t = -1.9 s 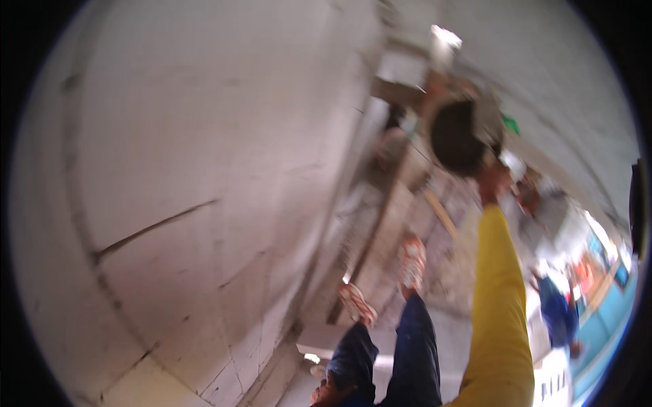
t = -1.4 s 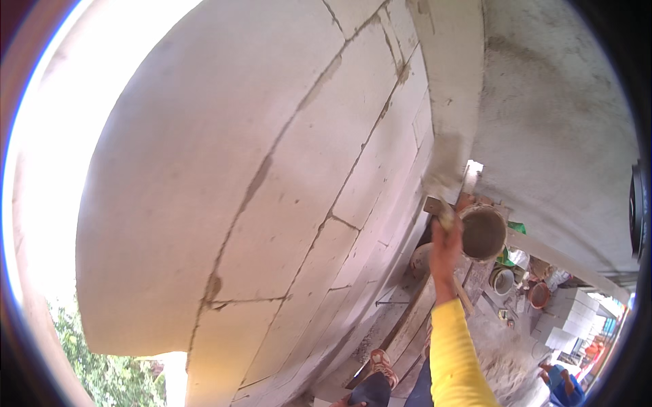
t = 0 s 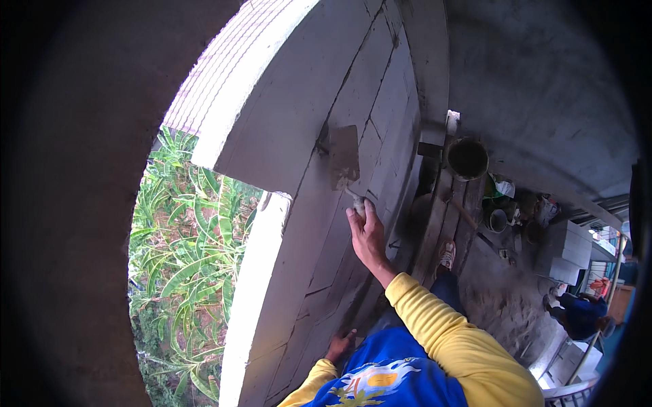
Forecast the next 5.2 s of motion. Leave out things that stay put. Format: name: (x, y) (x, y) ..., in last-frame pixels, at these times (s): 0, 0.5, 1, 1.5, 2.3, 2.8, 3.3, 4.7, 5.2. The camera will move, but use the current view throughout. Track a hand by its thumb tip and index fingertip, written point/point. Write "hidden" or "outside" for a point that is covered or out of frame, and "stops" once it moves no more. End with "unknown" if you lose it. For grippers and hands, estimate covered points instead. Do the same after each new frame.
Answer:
flat steel trowel: (346, 171) (321, 224) (384, 55) (349, 19) (461, 208) (485, 216) (492, 225) (448, 262) (455, 263)
dark mortar bucket: (467, 159) (467, 159) (467, 159) (467, 159) (467, 159) (467, 159) (454, 175) (438, 263) (438, 263)
left hand: (355, 331)/(355, 331) (360, 333)/(358, 330) (378, 306)/(374, 307) (393, 293)/(387, 297) (405, 265)/(404, 268) (459, 178)/(455, 181) (444, 185)/(440, 184) (410, 274)/(403, 272) (367, 348)/(367, 348)
right hand: (346, 213)/(358, 202) (347, 253)/(354, 233) (382, 76)/(380, 78) (360, 33)/(364, 37) (453, 216)/(457, 219) (473, 232)/(475, 238) (482, 241)/(481, 248) (453, 272)/(461, 268) (461, 272)/(467, 270)

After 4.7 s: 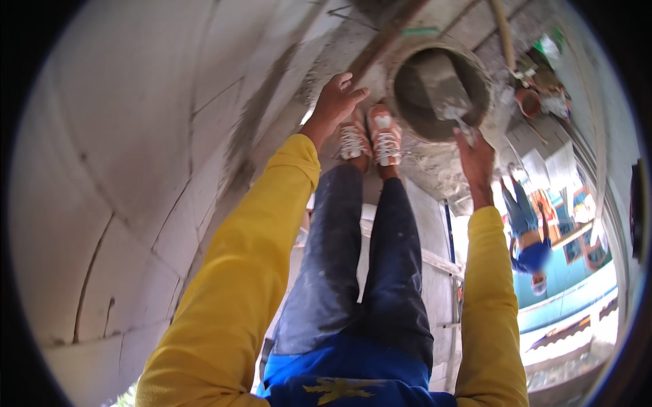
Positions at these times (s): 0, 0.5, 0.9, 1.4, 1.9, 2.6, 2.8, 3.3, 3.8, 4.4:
flat steel trowel: (449, 100) (466, 114) (469, 128) outside hidden (126, 367) (159, 379) outside hidden (390, 160)
left hand: (363, 91)/(348, 77) (267, 216)/(268, 211) (274, 244)/(273, 232) (245, 242)/(245, 229) (261, 256)/(263, 248) (309, 268)/(311, 262) (314, 275)/(317, 267) (332, 283)/(334, 275) (310, 285)/(309, 276) (289, 278)/(312, 273)
right hand: (455, 129)/(468, 125) (472, 146)/(481, 142) (479, 170)/(486, 162) outside/(441, 390) unknown

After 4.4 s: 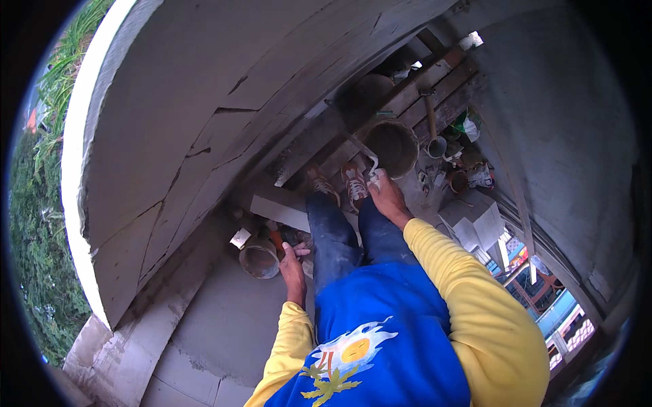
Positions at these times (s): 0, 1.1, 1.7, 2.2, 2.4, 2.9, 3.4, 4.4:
flat steel trowel: (368, 155) (395, 154) (429, 89) hidden hidden (87, 49) (60, 216) (131, 185)
left hand: (288, 244)/(304, 247) (330, 222)/(312, 215) (269, 212)/(262, 209) (305, 258)/(305, 257) (314, 265)/(315, 263) (293, 255)/(293, 251) (306, 265)/(307, 262) (301, 274)/(302, 270)
right hand: (371, 183)/(378, 174) (399, 171)/(405, 173) (462, 154)/(466, 141) unknown

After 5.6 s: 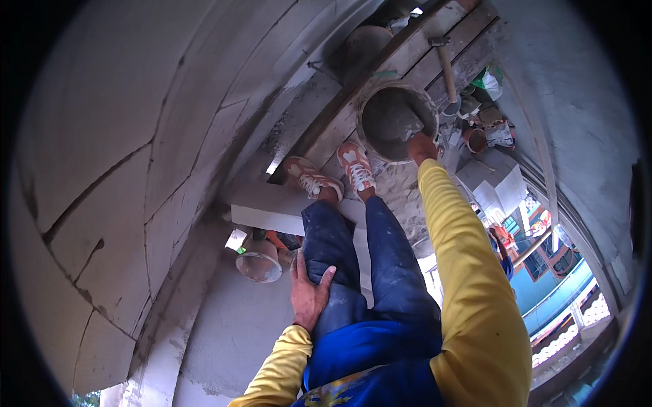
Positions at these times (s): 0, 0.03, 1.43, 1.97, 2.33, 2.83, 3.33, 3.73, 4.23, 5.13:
flat steel trowel: (406, 124) (409, 122) hidden hidden hidden hidden (76, 324) (139, 353) (134, 358) (143, 378)
left hand: (334, 269)/(299, 251) (335, 269)/(300, 250) (294, 283)/(295, 277) (338, 285)/(339, 280) (302, 289)/(302, 282) (315, 290)/(316, 283) (328, 304)/(329, 296) (352, 299)/(352, 293) (326, 303)/(327, 295) (346, 299)/(347, 292)

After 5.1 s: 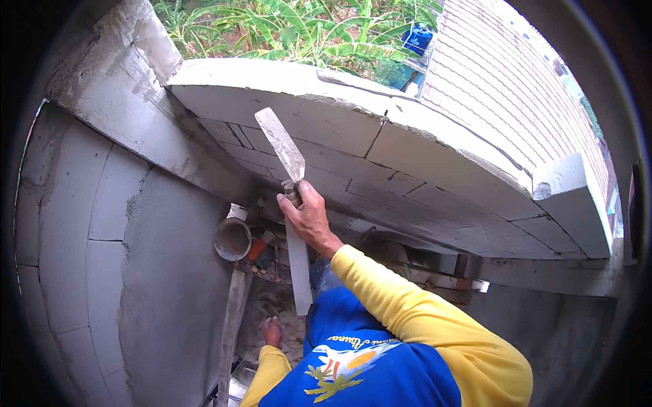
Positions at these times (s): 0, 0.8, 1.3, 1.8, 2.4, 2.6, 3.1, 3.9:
flat steel trowel: (287, 158) (400, 301) (389, 304) (394, 297) (405, 298) (407, 301) (382, 297) (383, 296)
white lightweight concrete block: (300, 268) (300, 268) (300, 268) (305, 256) (332, 239) (343, 231) (380, 235) (394, 244)
left hand: (274, 318)/(270, 317) (288, 267)/(281, 270) (287, 252)/(284, 238) (301, 244)/(285, 236) (319, 251)/(313, 237) (330, 253)/(327, 243) (359, 253)/(358, 249) (368, 261)/(372, 238)
right hand: (282, 196)/(289, 188) (391, 317)/(396, 321) (372, 308)/(369, 311) (377, 301)/(375, 304) (391, 303)/(390, 307) (391, 304)/(390, 309) (379, 304)/(379, 309) (376, 304)/(377, 311)

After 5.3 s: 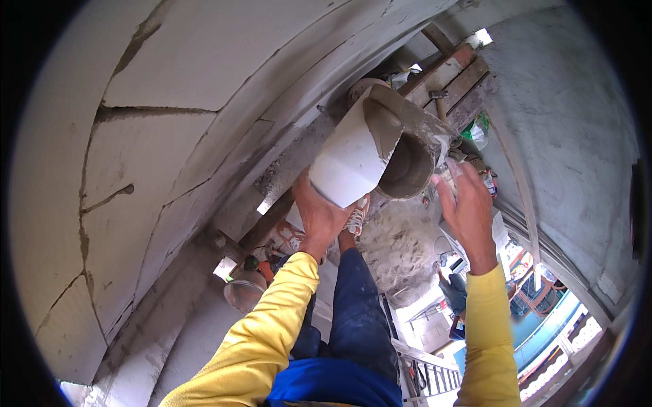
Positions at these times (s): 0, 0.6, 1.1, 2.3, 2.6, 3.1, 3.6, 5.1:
flat steel trowel: (432, 139) (391, 213) (401, 146) (409, 182) (429, 177) (425, 173) (425, 173) hidden
white lightweight concrete block: (354, 148) (347, 151) (317, 166) (302, 159) (294, 159) (319, 146) (329, 168) hidden
left hand: (354, 192)/(323, 167) (344, 198)/(312, 176) (328, 210)/(288, 183) (313, 215)/(267, 191) (312, 216)/(298, 196) (323, 204)/(273, 172) (320, 220)/(278, 189) unknown
right hand: (438, 179)/(449, 162) (408, 248)/(419, 229) (420, 171)/(427, 155) (405, 212)/(404, 213) (411, 185)/(421, 193) (364, 197)/(361, 195) (336, 172)/(336, 159) unknown

